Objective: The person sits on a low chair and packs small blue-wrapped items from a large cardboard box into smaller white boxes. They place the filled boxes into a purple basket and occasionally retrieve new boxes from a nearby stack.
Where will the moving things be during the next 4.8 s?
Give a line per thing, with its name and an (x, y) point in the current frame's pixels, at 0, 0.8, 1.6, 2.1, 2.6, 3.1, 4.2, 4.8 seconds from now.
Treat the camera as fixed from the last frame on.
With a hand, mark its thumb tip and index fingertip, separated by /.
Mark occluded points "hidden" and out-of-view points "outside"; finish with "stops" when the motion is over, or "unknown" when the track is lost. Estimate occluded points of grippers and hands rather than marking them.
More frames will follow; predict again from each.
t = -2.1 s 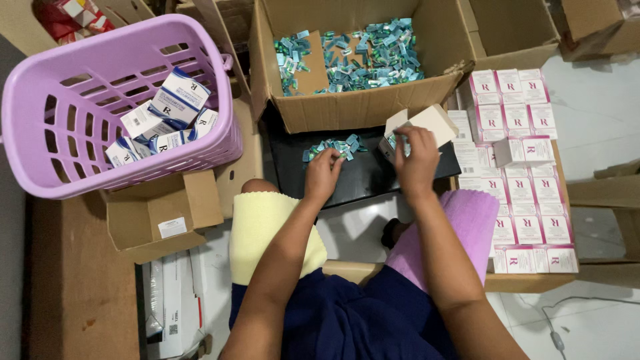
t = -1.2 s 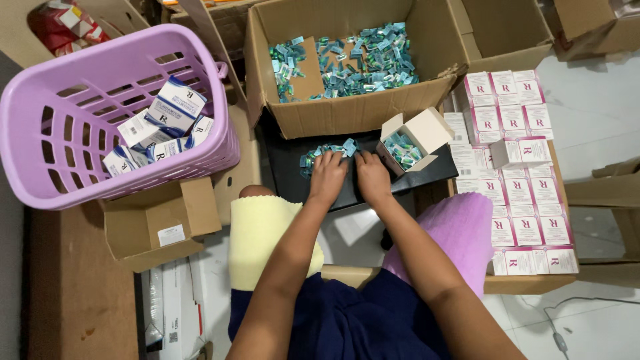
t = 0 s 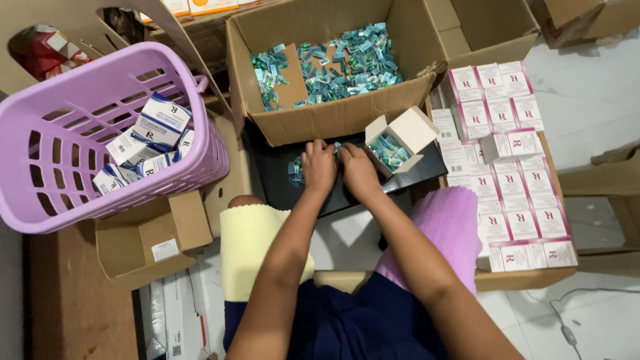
bunch of small blue-wrapped packets: (312, 163) (307, 172) (304, 172) (319, 167) (303, 172) (302, 173) (319, 162) (315, 170)
left hand: (334, 157)/(333, 150) (338, 169)/(335, 165) (345, 165)/(343, 166) (309, 152)/(310, 148) (327, 153)/(328, 147) (339, 153)/(340, 147) (319, 170)/(321, 165) (313, 166)/(315, 166)
right hand: (347, 162)/(341, 147) (389, 154)/(385, 145) (361, 161)/(358, 152) (334, 173)/(334, 171) (386, 149)/(385, 138) (402, 145)/(403, 137) (331, 180)/(330, 176) (393, 151)/(396, 138)

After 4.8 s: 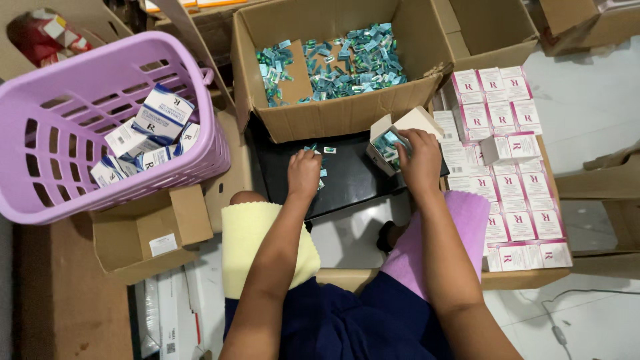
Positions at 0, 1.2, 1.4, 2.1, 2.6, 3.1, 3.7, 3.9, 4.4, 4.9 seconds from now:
bunch of small blue-wrapped packets: (318, 165) (312, 171) (310, 167) (308, 170) (307, 166) (306, 162) (306, 162) (306, 162) (314, 164) (307, 158)
left hand: (316, 161)/(318, 161) (318, 178)/(313, 169) (313, 181)/(309, 169) (381, 151)/(380, 140) (316, 189)/(312, 180) (311, 189)/(314, 188) (321, 182)/(323, 180) (342, 172)/(343, 168) (313, 163)/(317, 157) (314, 175)/(312, 169)
right hand: (397, 146)/(401, 133) (333, 164)/(330, 159) (339, 159)/(336, 155) (411, 138)/(414, 128) (328, 186)/(326, 183) (320, 190)/(322, 183) (371, 152)/(377, 140) (396, 145)/(402, 135) (359, 159)/(356, 153) (328, 179)/(327, 172)

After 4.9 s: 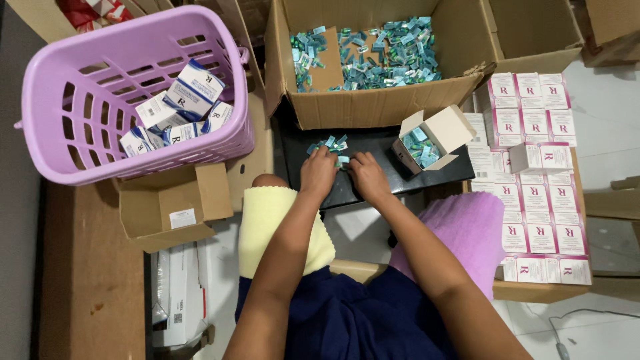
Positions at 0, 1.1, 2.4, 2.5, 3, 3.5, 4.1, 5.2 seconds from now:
left hand: (336, 167)/(334, 161) (327, 164)/(328, 157) (412, 152)/(410, 141) (387, 159)/(386, 146) (309, 166)/(310, 165) (359, 164)/(354, 162) (329, 162)/(329, 158) (406, 149)/(404, 140)
right hand: (350, 172)/(349, 166) (364, 170)/(360, 161) (442, 139)/(445, 133) (423, 144)/(424, 136) (332, 176)/(328, 171) (422, 143)/(426, 138) (365, 163)/(362, 152) (427, 137)/(429, 129)

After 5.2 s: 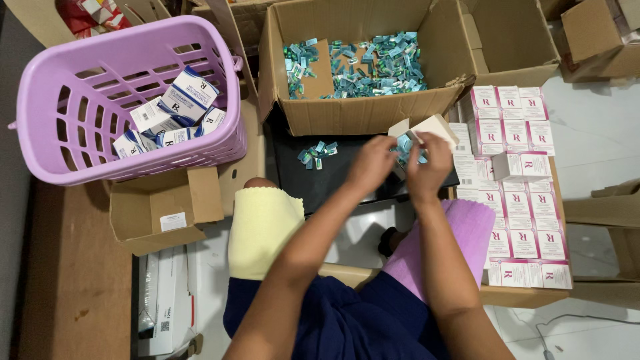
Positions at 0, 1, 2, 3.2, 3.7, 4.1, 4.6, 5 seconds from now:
white and blue Rx box with flip lid: (414, 146) (414, 146) (414, 146) (414, 146) (414, 146) (414, 146) (427, 145) (385, 155)
bunch of small blue-wrapped packets: (317, 154) (317, 154) (321, 152) (328, 148) stops
left hand: (397, 154)/(395, 145) (341, 168)/(338, 169) (307, 158)/(308, 159) (335, 164)/(331, 153) (312, 164)/(314, 164) (354, 167)/(351, 164) (404, 136)/(393, 122) (358, 157)/(350, 160)
right hand: (416, 141)/(418, 134) (404, 146)/(405, 140) (328, 172)/(322, 165) (364, 163)/(361, 154) (341, 175)/(336, 170) (427, 143)/(428, 134) (454, 141)/(469, 130) (409, 162)/(421, 141)

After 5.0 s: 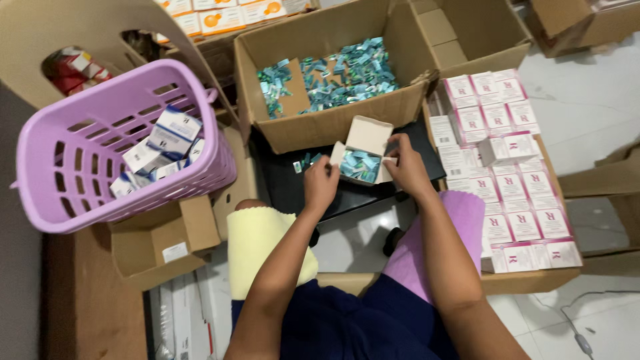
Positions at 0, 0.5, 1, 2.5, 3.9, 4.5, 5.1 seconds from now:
white and blue Rx box with flip lid: (361, 160) (347, 161) (344, 167) (348, 167) outside outside hidden
left hand: (336, 166)/(330, 169) (330, 165)/(326, 157) (338, 172)/(327, 153) (350, 185)/(343, 158) outside outside outside
right hand: (385, 162)/(393, 142) (368, 156)/(373, 144) (359, 161)/(358, 159) (368, 174)/(367, 171) (251, 182)/(248, 170) (126, 297)/(103, 293) (130, 268)/(116, 262)

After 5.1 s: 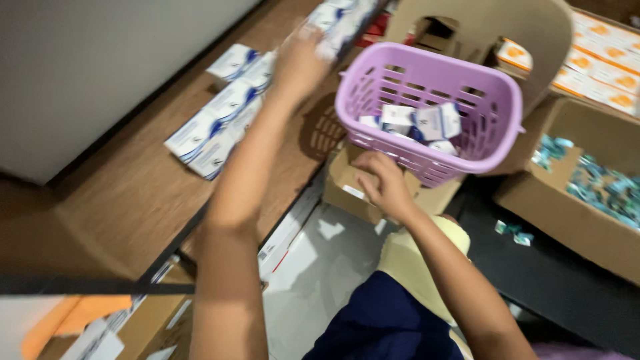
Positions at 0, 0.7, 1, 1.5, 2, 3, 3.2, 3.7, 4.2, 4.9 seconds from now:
white and blue Rx medicine box: (437, 122) (437, 122) (435, 118) (433, 111) (446, 133) (540, 246) (553, 261) (537, 268) stops
small open brown cardboard box: (360, 186) (360, 186) (360, 186) (360, 186) (360, 186) (360, 186) (360, 186) (340, 194) (416, 177) (462, 196)
left hand: (324, 56)/(318, 39) (441, 118)/(420, 85) (435, 123)/(428, 92) (427, 101)/(411, 92) (433, 147)/(421, 118) (322, 225)/(322, 230) (326, 241)/(324, 247) (329, 212)/(325, 209) (411, 260)/(409, 256) (404, 222)/(410, 208)
right hand: (359, 177)/(359, 164) (423, 192)/(424, 180) (418, 178)/(428, 167) (416, 157)/(438, 142) (440, 162)/(481, 134) unknown

